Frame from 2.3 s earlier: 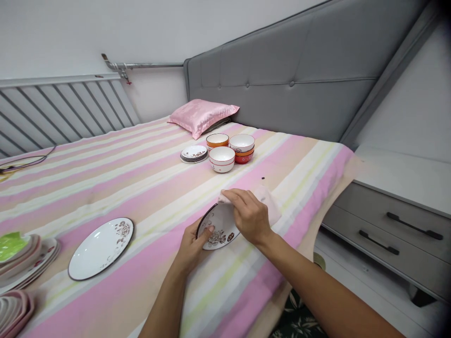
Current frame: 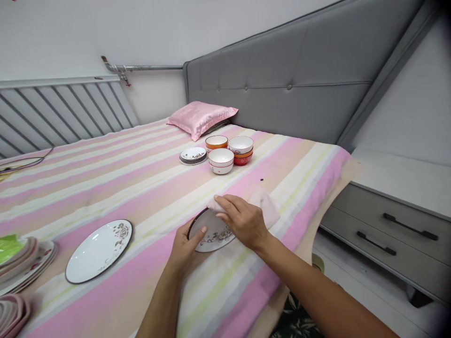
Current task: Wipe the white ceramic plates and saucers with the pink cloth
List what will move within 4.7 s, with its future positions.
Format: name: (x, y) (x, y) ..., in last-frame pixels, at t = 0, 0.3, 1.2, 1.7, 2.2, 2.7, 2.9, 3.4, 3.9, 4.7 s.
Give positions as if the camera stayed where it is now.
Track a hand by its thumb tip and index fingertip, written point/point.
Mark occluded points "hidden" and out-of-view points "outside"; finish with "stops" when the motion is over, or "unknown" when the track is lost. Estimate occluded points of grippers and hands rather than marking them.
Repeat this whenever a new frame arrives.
round white floral plate with dark rim: (213, 229) (212, 226) (208, 228) (202, 228) (207, 226) (204, 222) (201, 222) (214, 230) stops
pale pink cloth: (265, 207) (266, 208) (266, 208) (259, 209) (264, 208) (260, 208) (262, 208) (259, 210) (254, 214) (259, 209)
left hand: (208, 228)/(209, 215) (205, 224)/(206, 215) (192, 223)/(197, 212) (186, 218)/(186, 208) (194, 222)/(194, 212) (182, 214)/(192, 212) (177, 214)/(187, 213) (194, 216)/(205, 215) stops
right hand: (221, 213)/(216, 198) (230, 204)/(225, 191) (232, 205)/(225, 196) (229, 211)/(230, 220) (231, 205)/(223, 198) (234, 213)/(227, 205) (237, 207)/(230, 199) (230, 212)/(225, 208) (215, 223)/(200, 212) (233, 244)/(226, 247)

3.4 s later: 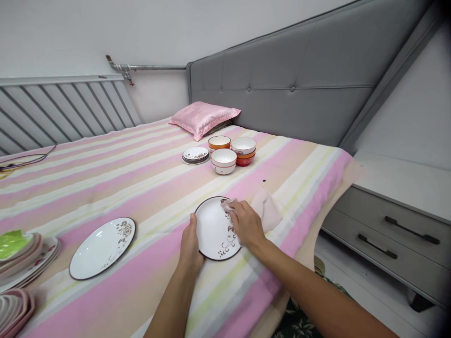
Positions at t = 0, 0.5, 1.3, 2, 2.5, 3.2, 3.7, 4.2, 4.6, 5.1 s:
right hand: (234, 212)/(229, 208) (219, 222)/(205, 210) (237, 243)/(230, 246) (224, 220)/(210, 212) (214, 224)/(203, 216) (235, 227)/(231, 232) (220, 239)/(206, 241) (233, 227)/(222, 220) (225, 238)/(215, 240) (220, 219)/(206, 213)

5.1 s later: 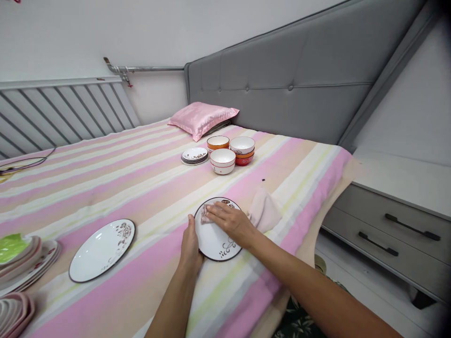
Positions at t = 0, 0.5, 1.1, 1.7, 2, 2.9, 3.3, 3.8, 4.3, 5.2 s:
round white floral plate with dark rim: (219, 229) (218, 230) (217, 230) (218, 229) (219, 229) (209, 224) (203, 221) (199, 220) (198, 218) (227, 221)
left hand: (196, 215)/(208, 212) (194, 216)/(206, 216) (193, 216)/(207, 216) (194, 216)/(209, 219) (194, 215)/(207, 211) (184, 218)/(196, 213) (174, 221)/(184, 214) (170, 225)/(182, 216) (170, 225)/(181, 216) (216, 234)/(218, 221)
right hand: (219, 219)/(205, 214) (235, 222)/(234, 222) (237, 242)/(225, 251) (209, 236)/(199, 235) (211, 220)/(201, 215) (229, 208)/(225, 205) (228, 215)/(224, 212) (218, 229)/(214, 228) (212, 238)/(207, 235) (244, 197)/(237, 195)

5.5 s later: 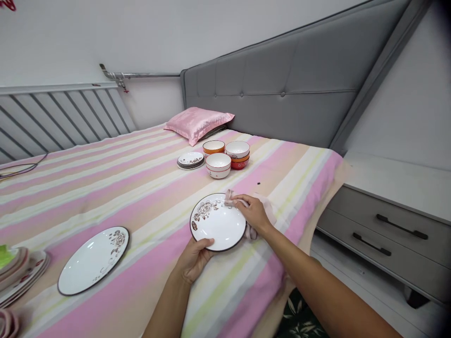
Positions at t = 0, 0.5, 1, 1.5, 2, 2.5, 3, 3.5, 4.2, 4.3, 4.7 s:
round white floral plate with dark rim: (218, 222) (198, 213) (195, 214) (193, 214) (192, 214) (202, 213) (209, 215) (225, 225) (208, 215) (208, 214) (223, 219)
pale pink cloth: (248, 216) (256, 214) (250, 216) (250, 161) (233, 198) (241, 198) (244, 197) (246, 202) (243, 200) (243, 200) (247, 198)
left hand: (215, 239)/(210, 219) (203, 229)/(193, 211) (200, 229)/(191, 215) (198, 228)/(188, 215) (200, 227)/(188, 213) (213, 230)/(200, 213) (216, 233)/(205, 215) (221, 243)/(215, 223) (215, 230)/(205, 214) (216, 228)/(208, 213) (212, 232)/(219, 243)
right hand: (236, 201)/(232, 200) (220, 219)/(219, 217) (244, 192)/(246, 195) (247, 163)/(243, 163) (223, 210)/(216, 199) (225, 210)/(230, 208) (225, 211)/(226, 212) (236, 200)/(239, 206) (223, 211)/(223, 216) (223, 212)/(222, 218) (235, 207)/(235, 211)

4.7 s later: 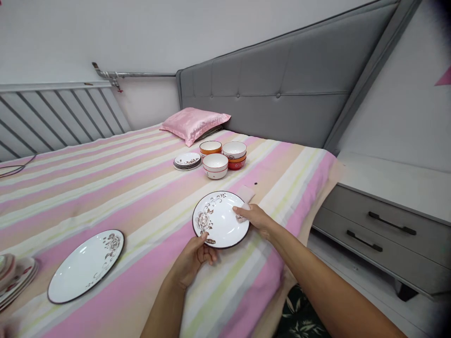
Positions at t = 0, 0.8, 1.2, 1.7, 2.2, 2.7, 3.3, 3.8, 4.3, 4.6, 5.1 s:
round white floral plate with dark rim: (221, 220) (215, 222) (202, 217) (220, 225) (215, 224) (202, 216) (219, 233) (209, 219) (204, 216) (215, 227) (215, 226)
left hand: (210, 234)/(218, 245) (219, 243)/(217, 233) (216, 236)/(213, 225) (209, 243)/(214, 231) (217, 243)/(211, 223) (213, 234)/(206, 217) (211, 256)/(214, 229) (215, 240)/(207, 219) (215, 235)/(206, 216) (212, 245)/(208, 223) (214, 243)/(206, 224)
right hand: (233, 208)/(233, 212) (229, 207)/(227, 211) (218, 216)/(218, 224) (232, 213)/(230, 214) (229, 210)/(227, 212) (218, 216)/(217, 221) (232, 217)/(227, 218) (225, 212)/(220, 212) (221, 214)/(216, 214) (229, 215)/(224, 212) (239, 197)/(231, 209)

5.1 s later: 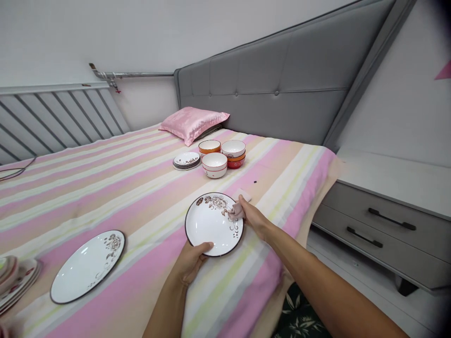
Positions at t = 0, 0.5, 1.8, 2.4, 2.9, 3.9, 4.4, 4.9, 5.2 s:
round white floral plate with dark rim: (214, 224) (214, 224) (220, 227) (214, 221) (206, 215) (194, 214) (211, 220) stops
pale pink cloth: (239, 205) (240, 200) (241, 199) (241, 199) (237, 202) (248, 196) (243, 200) (248, 200) (252, 201)
left hand: (213, 242)/(206, 223) (214, 242)/(206, 221) (212, 247)/(213, 227) (213, 241)/(207, 219) (209, 233)/(203, 216) (198, 229)/(190, 214) (211, 237)/(207, 220) stops
right hand: (238, 195)/(230, 208) (229, 209)/(230, 212) (233, 208)/(234, 213) (230, 205)/(229, 208) (223, 211)/(222, 215) (273, 181)/(272, 182) (242, 203)/(240, 195) (229, 211)/(227, 209) (230, 207)/(232, 199)

